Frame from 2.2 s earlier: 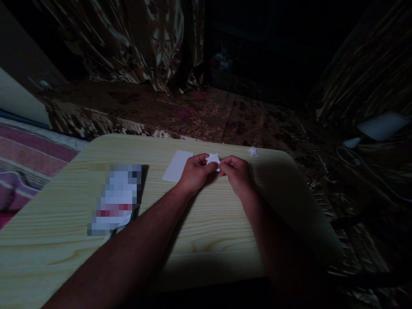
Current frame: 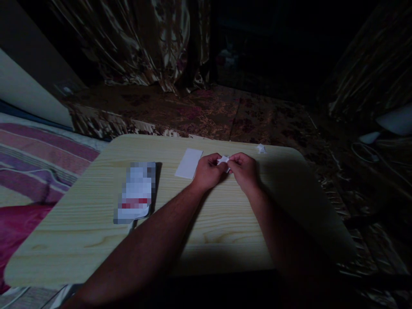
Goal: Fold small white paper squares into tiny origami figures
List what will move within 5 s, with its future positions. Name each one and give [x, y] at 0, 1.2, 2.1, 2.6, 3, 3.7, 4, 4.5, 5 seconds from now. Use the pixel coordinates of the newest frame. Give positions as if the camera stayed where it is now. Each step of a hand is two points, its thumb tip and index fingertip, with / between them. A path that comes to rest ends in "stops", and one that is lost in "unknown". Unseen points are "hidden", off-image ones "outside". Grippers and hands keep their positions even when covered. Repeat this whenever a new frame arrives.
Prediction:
left hand: [226, 165]/[226, 166] [229, 166]/[227, 166] [225, 159]/[220, 152] [226, 160]/[225, 159] [225, 161]/[225, 160] [226, 160]/[225, 159] [228, 161]/[224, 154] [228, 161]/[223, 153] [227, 160]/[224, 158]

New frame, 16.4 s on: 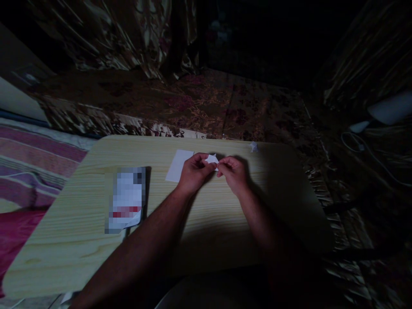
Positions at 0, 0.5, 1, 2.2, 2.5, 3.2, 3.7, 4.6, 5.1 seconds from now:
small white folded paper figure: [212, 160] [213, 163] [214, 164] [214, 165] [215, 165] [215, 166] [215, 167] [214, 169] [213, 162]

